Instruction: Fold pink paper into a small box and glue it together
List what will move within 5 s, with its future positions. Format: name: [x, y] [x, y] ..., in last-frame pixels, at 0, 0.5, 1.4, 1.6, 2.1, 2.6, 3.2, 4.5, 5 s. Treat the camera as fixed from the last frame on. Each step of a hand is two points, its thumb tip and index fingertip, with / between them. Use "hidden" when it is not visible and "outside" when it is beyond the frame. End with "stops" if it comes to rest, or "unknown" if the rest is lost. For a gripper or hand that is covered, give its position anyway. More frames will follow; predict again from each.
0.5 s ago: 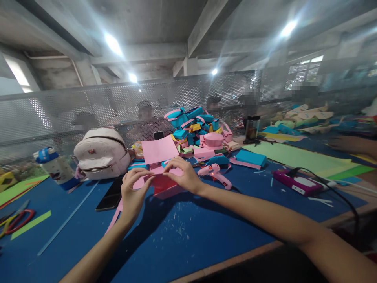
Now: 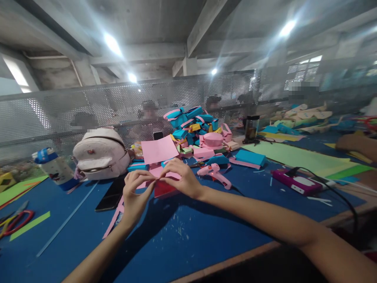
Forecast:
left hand: [156, 180]/[156, 180] [158, 181]/[158, 182] [158, 178]/[158, 176] [156, 177]/[157, 181] [152, 174]/[150, 173] [152, 175]/[150, 173] [145, 172]/[153, 167] [136, 168]/[142, 165] [150, 175]/[151, 175]
right hand: [160, 179]/[161, 178] [160, 178]/[160, 179] [168, 163]/[169, 163] [168, 163]/[169, 164] [169, 163]/[171, 163] [165, 169]/[164, 166] [168, 166]/[166, 167] [167, 168]/[165, 167] [170, 168]/[166, 164]

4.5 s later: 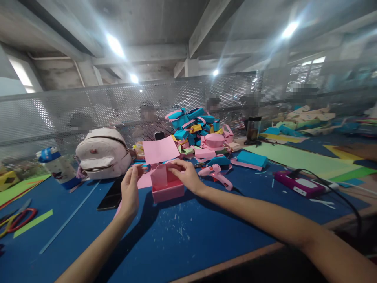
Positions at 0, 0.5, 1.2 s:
left hand: [138, 167]/[144, 164] [152, 175]/[152, 175] [157, 181]/[160, 180]
right hand: [169, 168]/[167, 167] [171, 168]/[168, 164] [164, 175]/[164, 176]

